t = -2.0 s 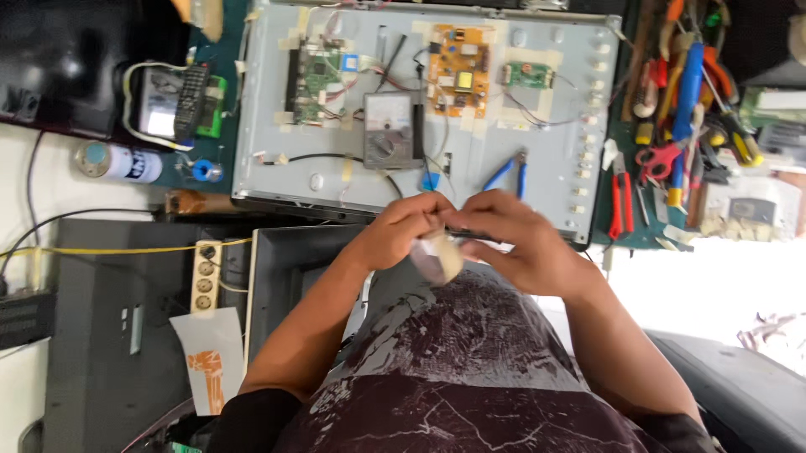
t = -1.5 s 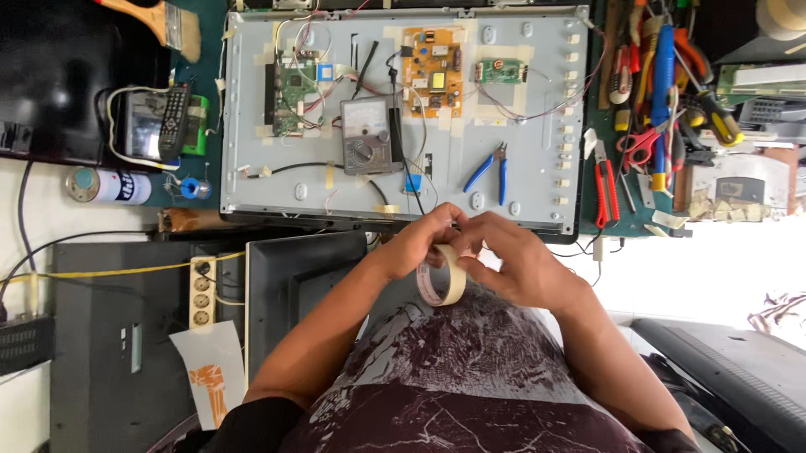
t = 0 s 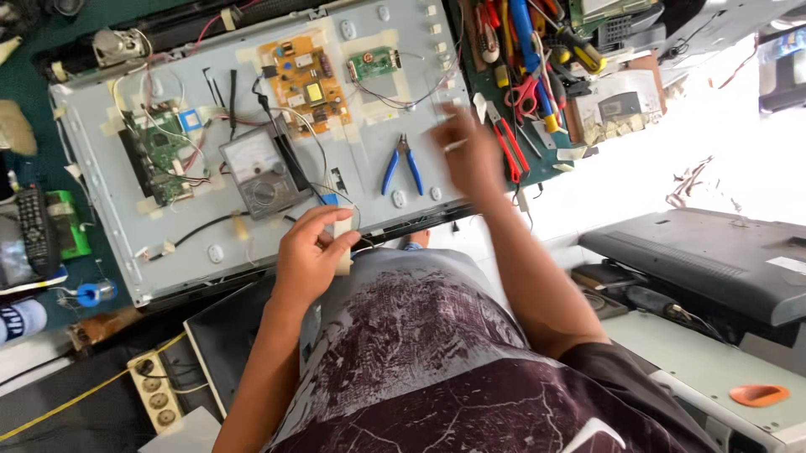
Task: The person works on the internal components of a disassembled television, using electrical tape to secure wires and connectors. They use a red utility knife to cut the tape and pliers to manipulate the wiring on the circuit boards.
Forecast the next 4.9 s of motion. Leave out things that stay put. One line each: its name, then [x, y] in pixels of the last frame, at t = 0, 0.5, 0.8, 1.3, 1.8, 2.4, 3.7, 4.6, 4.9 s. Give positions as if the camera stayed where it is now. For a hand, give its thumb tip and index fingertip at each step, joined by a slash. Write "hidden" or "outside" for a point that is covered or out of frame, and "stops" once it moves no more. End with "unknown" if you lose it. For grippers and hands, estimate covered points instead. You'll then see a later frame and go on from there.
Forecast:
roll of beige masking tape: [340, 252] [342, 233] [359, 235] [360, 235] [218, 232] [222, 238] stops
red utility knife: [508, 146] [521, 129] [441, 202] [393, 214] [445, 141] hidden hidden hidden hidden
piece of masking tape: hidden hidden hidden hidden [190, 201] [200, 115] [233, 60] [237, 61] [239, 57]
left hand: [353, 233]/[347, 214] [343, 221]/[334, 189] [367, 227]/[351, 188] [364, 224]/[354, 189] [222, 226]/[190, 196] [220, 149]/[179, 92] [226, 92]/[231, 73] [227, 93]/[247, 74] [233, 91]/[249, 73]
right hand: [443, 143]/[444, 112] [519, 137]/[521, 134] [432, 218]/[429, 189] [390, 223]/[380, 208] [436, 151]/[445, 128] [291, 111]/[302, 90] [243, 58]/[238, 50] [252, 66]/[252, 52] [252, 70]/[247, 29]

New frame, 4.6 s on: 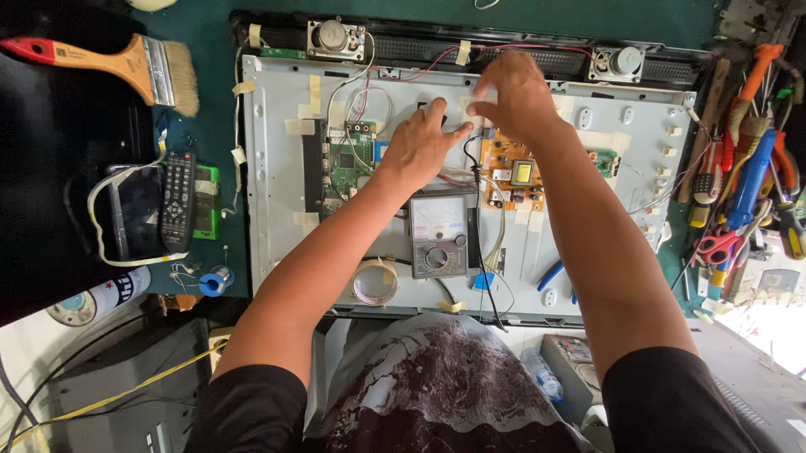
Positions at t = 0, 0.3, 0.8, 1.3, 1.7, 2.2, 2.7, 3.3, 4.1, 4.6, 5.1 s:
roll of beige masking tape: [374, 282] [374, 282] [374, 282] [374, 282] [374, 282] [397, 316] [547, 391] [540, 383] [497, 356] [491, 348] [473, 338]
red utility knife: hidden hidden hidden hidden [617, 269] [617, 269] [617, 269] [617, 269] [620, 262] [560, 357] [535, 341]
left hand: [436, 134]/[467, 124] [445, 136]/[469, 123] [441, 139]/[471, 132] [433, 140]/[454, 116] [377, 264]/[375, 262] [411, 337]/[410, 342] [548, 414]/[542, 403] [551, 374]/[544, 357] [507, 353]/[502, 316] [504, 347]/[498, 306] [490, 331]/[488, 297]
right hand: [469, 111]/[477, 97] [465, 112]/[488, 75] [469, 116]/[491, 73] [490, 78]/[520, 68] [627, 256]/[633, 277] [589, 311]/[596, 301] [574, 399]/[578, 377] [556, 361]/[564, 359] [608, 274]/[633, 260] [550, 359]/[547, 343] [525, 347]/[522, 327]

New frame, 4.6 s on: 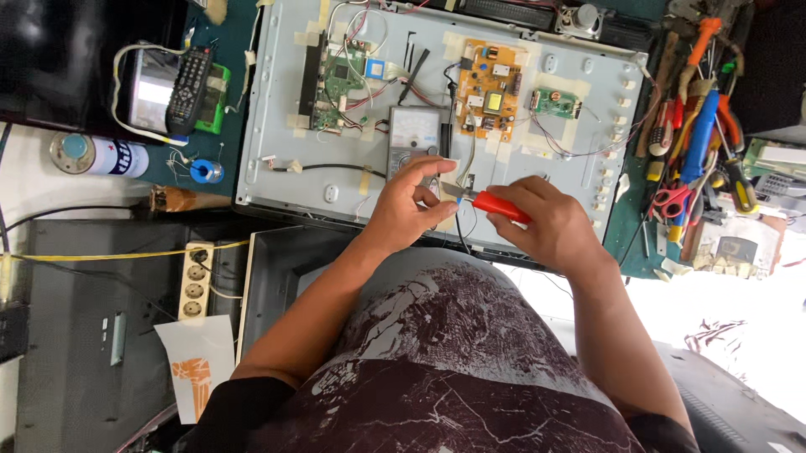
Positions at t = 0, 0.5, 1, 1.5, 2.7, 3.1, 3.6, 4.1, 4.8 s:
roll of beige masking tape: [440, 205] [426, 205] [353, 172] [348, 177] stops
red utility knife: [499, 206] [479, 196] [542, 201] hidden [539, 203] stops
piece of masking tape: hidden hidden [354, 148] [423, 117] [446, 49] stops
left hand: [451, 205]/[449, 164] [442, 200]/[443, 164] [360, 170]/[358, 139] [419, 158]/[405, 93] [423, 73]/[429, 60] [424, 72]/[432, 57] [425, 73]/[435, 54] [428, 82]/[444, 54] [429, 75]/[441, 60]
right hand: [490, 213]/[487, 192] [470, 203]/[468, 184] [530, 206]/[534, 189] [491, 147]/[502, 126] [451, 50]/[452, 43] [450, 52]/[451, 44] [448, 50]/[450, 44] [447, 51]/[451, 42] [453, 49]/[472, 19]

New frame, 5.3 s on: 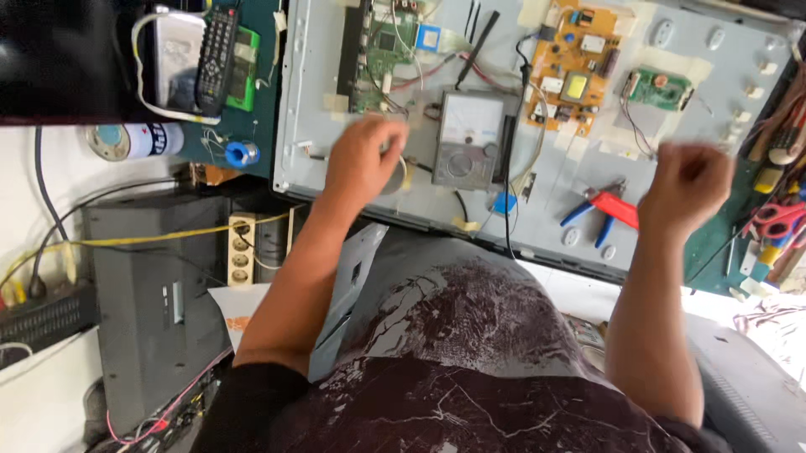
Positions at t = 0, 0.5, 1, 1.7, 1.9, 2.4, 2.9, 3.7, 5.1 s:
thin wire with small green connector board: hidden hidden hidden [513, 13] outside [518, 47] outside [519, 8] [526, 15]
left hand: [400, 136]/[400, 144] [457, 233]/[461, 230] [426, 96]/[413, 87] outside outside [524, 43]/[526, 32] [517, 18]/outside [500, 25]/[493, 44] [498, 29]/[512, 26]
right hand: [671, 150]/[679, 160] [558, 247]/[569, 246] [580, 264]/[589, 261] [573, 277]/[575, 273] [564, 279]/[568, 276] [536, 83]/[550, 58] [553, 0]/outside outside [541, 12]/[525, 7]

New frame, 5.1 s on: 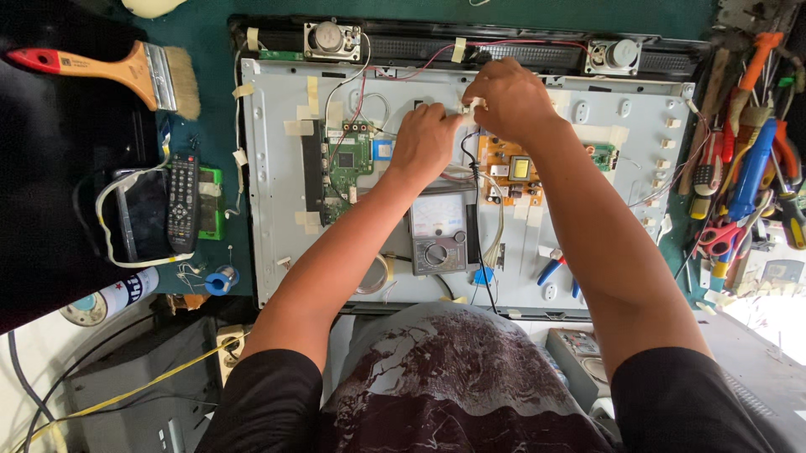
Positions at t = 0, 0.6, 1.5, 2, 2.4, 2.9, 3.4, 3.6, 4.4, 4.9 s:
roll of beige masking tape: [373, 276] [373, 276] [373, 276] [373, 276] [362, 275] [525, 380] [565, 391] [529, 367] [558, 389] [533, 362]
red utility knife: [558, 258] [558, 258] [558, 258] [558, 258] [558, 258] [558, 258] [558, 258] [558, 258] [558, 258] [579, 249]
thin wire with small green connector board: [469, 108] [466, 102] [468, 130] [470, 146] stops
left hand: [448, 126]/[459, 121] [444, 129]/[465, 113] [445, 110]/[453, 115] unknown
right hand: [481, 106]/[466, 102] [537, 100]/[522, 88] [602, 306]/[595, 299] [581, 304]/[577, 300] [583, 310]/[580, 307] [566, 417]/[570, 391] [600, 389]/[606, 391] [736, 365]/[713, 372] [585, 385]/[587, 382] [600, 287]/[611, 264]

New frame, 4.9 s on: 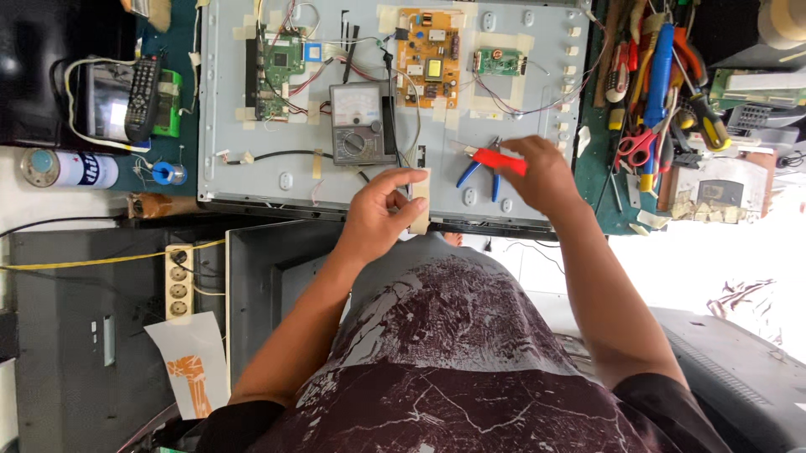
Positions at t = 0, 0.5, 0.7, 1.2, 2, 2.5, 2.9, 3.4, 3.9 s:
roll of beige masking tape: [416, 211] [395, 197] [392, 189] [362, 187] [290, 171] stops
red utility knife: [500, 161] [471, 190] [457, 184] [441, 172] [553, 186] [553, 186] [553, 186] [553, 186] hidden
piece of masking tape: hidden hidden hidden [369, 145] [340, 134] [344, 111] [375, 91] [417, 39] hidden
thin wire with small green connector board: [380, 42] [380, 42] [380, 42] [380, 42] [380, 42] [380, 42] [380, 42] [385, 46] [361, 15]
left hand: [421, 202]/[422, 174] [406, 192]/[401, 156] [400, 189]/[398, 154] [374, 179]/[371, 138] [345, 171]/[320, 115] [342, 138]/[337, 74] [356, 114]/[364, 52] [376, 48]/[368, 50] [354, 15]/[358, 30]
right hand: [500, 169]/[506, 141] [462, 197]/[459, 174] [449, 192]/[445, 169] [437, 178]/[436, 157] [451, 145]/[463, 124] [370, 97]/[374, 95] [382, 90]/[391, 95] [416, 54]/[428, 39] [379, 23]/outside

